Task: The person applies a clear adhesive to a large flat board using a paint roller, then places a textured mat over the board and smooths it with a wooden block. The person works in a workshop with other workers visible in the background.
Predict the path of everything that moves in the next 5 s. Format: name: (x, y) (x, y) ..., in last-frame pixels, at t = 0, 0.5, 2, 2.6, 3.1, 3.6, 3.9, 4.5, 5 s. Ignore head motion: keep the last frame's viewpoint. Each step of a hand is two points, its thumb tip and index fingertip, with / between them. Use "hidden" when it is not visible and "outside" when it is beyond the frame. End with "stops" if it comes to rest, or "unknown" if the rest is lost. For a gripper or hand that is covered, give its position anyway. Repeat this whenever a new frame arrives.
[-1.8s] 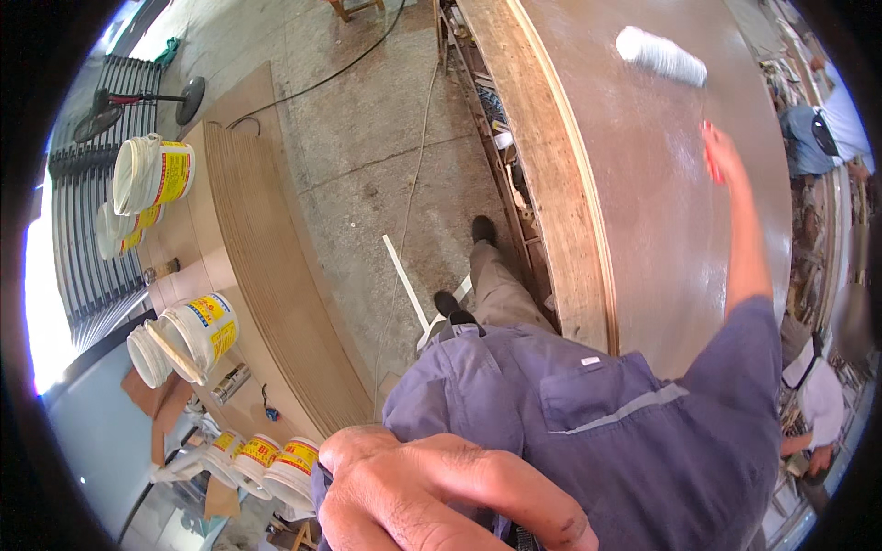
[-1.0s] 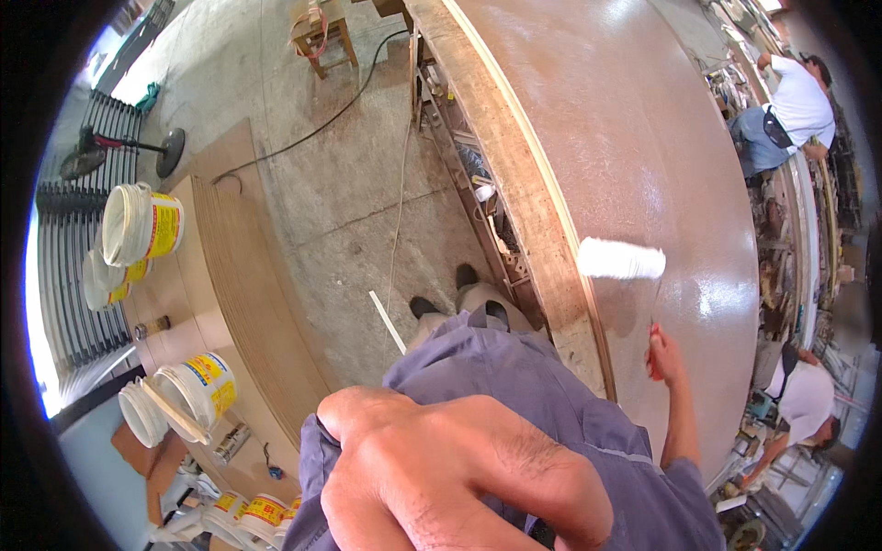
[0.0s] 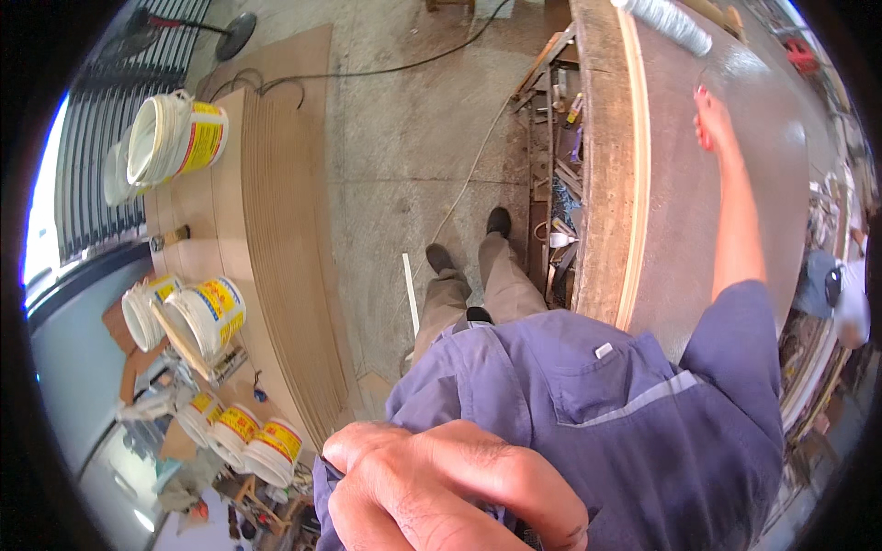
white paint roller with red handle: (667, 22) (657, 331) (698, 117) (709, 43) (793, 105) (693, 48) (672, 34) (684, 74) (725, 258)
left hand: outside outside (406, 56)/(396, 67) outside outside/(368, 0) outside outside outside (728, 195)/(723, 176)
right hand: (700, 91)/(698, 106) (645, 407)/(639, 402) (675, 184)/(673, 186) (681, 65)/(675, 75) (778, 122)/(769, 120) (647, 54)/(647, 70) (581, 11)/(594, 35) (460, 145)/(466, 150) (301, 207)/(301, 197)

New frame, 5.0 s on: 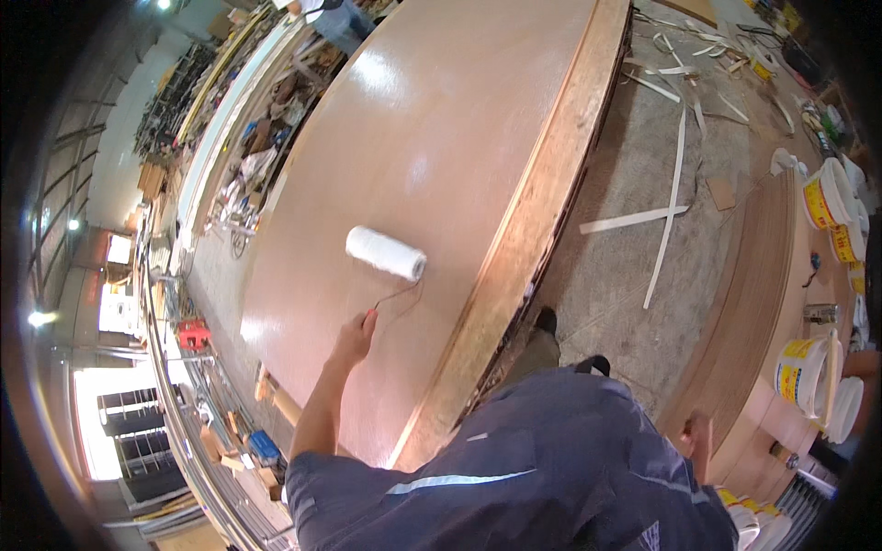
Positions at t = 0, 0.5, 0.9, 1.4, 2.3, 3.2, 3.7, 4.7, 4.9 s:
white paint roller with red handle: (386, 253) (495, 60) (438, 153) (420, 147) outside outside outside outside outside
left hand: (375, 312)/(372, 320) (490, 90)/(485, 113) (437, 207)/(429, 224) (423, 189)/(419, 219) (553, 10)/(544, 27) outside outside outside outside
right hand: (691, 413)/(687, 420) (664, 411)/(658, 417) (675, 360)/(675, 366) (715, 221)/(711, 226) (728, 158)/(727, 162) (730, 82)/(728, 85) (731, 61)/(731, 62) outside outside

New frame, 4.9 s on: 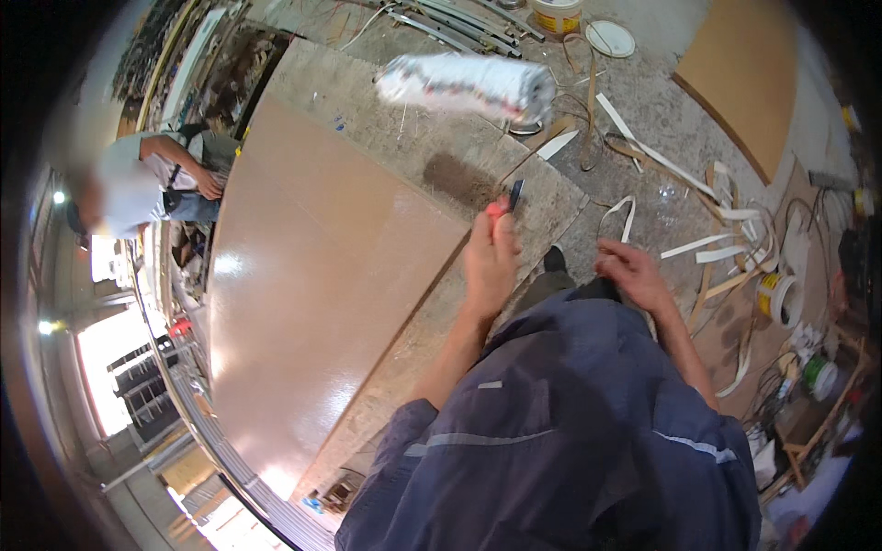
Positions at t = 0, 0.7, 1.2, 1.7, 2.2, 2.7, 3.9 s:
white paint roller with red handle: (466, 87) (528, 64) (463, 102) hidden hidden hidden hidden
left hand: (503, 217)/(510, 225) (561, 119)/(554, 112) (566, 170)/(554, 158) (561, 157)/(550, 153) (574, 280)/(570, 281) (577, 450)/(583, 445) (431, 502)/(439, 494)
right hand: (606, 262)/(600, 243) (573, 121)/(565, 123) (503, 125)/(504, 130) (619, 177)/(618, 182) (648, 186)/(654, 191) (559, 295)/(558, 291) (399, 457)/(400, 449)

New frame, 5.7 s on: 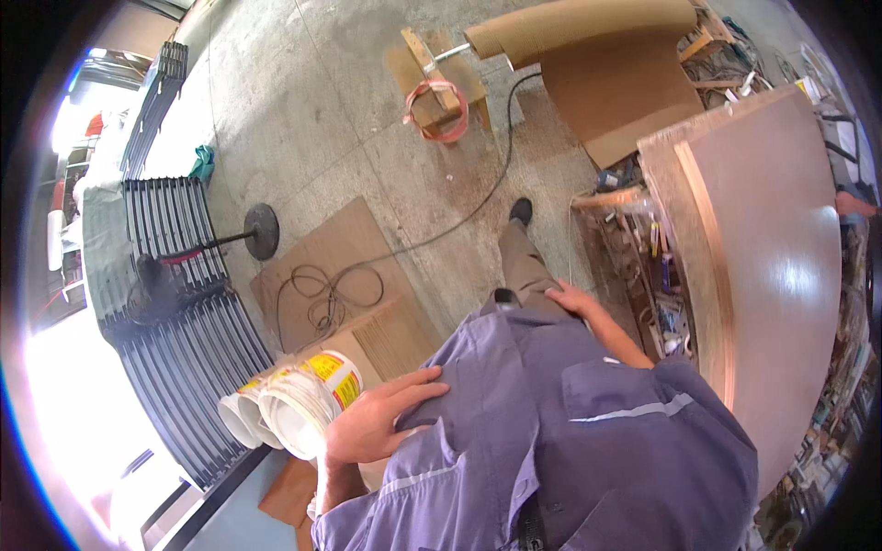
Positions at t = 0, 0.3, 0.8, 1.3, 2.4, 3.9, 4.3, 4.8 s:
tan textured mat: (606, 62) (606, 62) (606, 62) (606, 62) outside hidden hidden hidden
left hand: (439, 435)/(448, 388) (414, 228)/(424, 235) (569, 46)/(579, 78) (535, 63)/(524, 72) outside unknown
right hand: (549, 295)/(561, 282) (555, 253)/(558, 244) (586, 235)/(583, 241) (560, 203)/(560, 214) (587, 60)/(566, 55) outside outside unknown

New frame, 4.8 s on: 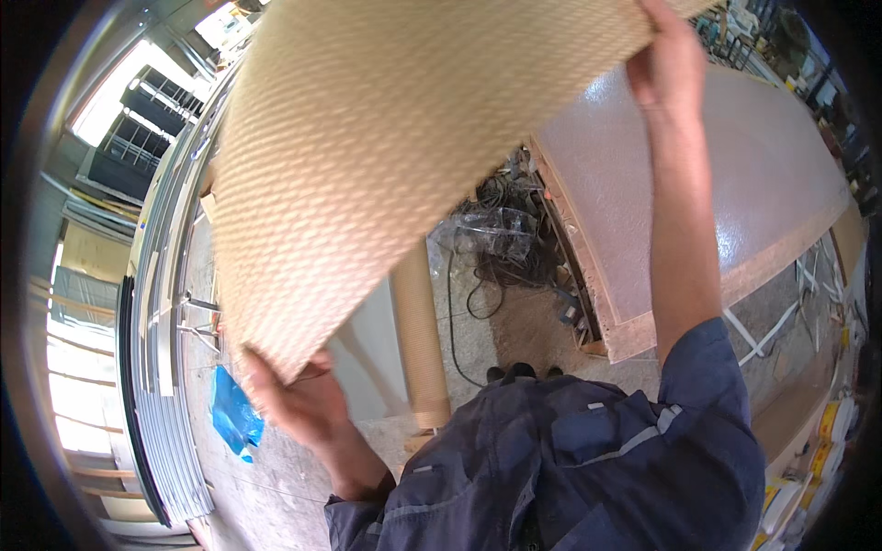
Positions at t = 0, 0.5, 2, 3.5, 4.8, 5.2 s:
tan textured mat: (400, 138) (549, 112) (575, 203) (677, 256) (617, 191) (623, 178)
left hand: (234, 363)/(247, 324) (552, 245)/(591, 238) (495, 364)/(484, 365) (491, 288)/(484, 290) (484, 89)/(481, 99) (461, 24)/(459, 41)
right hand: outside (751, 121)/(725, 104) unknown

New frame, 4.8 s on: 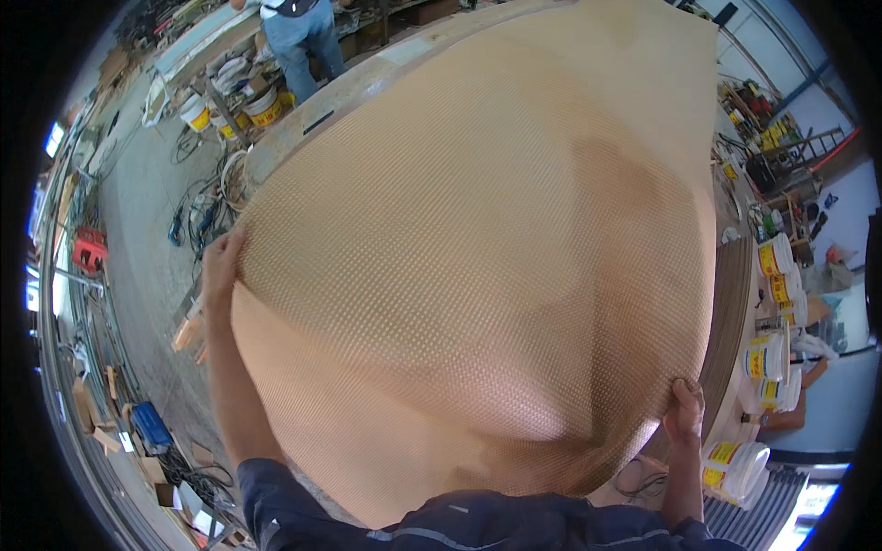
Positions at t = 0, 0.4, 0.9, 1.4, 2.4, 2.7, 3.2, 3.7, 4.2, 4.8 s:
tan textured mat: (489, 262) (560, 265) (566, 282) (539, 267) (529, 269) (518, 281) (500, 280) (475, 280) (492, 285) (479, 285)
left hand: (243, 226)/(248, 236) (142, 179)/(163, 197) (160, 123)/(164, 135) (116, 183)/(121, 194) (126, 211)/(129, 228) (131, 228)/(130, 248) (137, 245)/(139, 263) (153, 249)/(152, 267) (126, 232)/(132, 229) (111, 231)/(123, 229)
right hand: (679, 383)/(672, 368) (708, 374)/(695, 363) (709, 402)/(695, 400) (693, 445)/(678, 437) (651, 488)/(638, 484) (635, 492)/(623, 500) (587, 480)/(578, 486) (565, 473)/(559, 475) (581, 482)/(572, 479) (589, 484)/(579, 482)

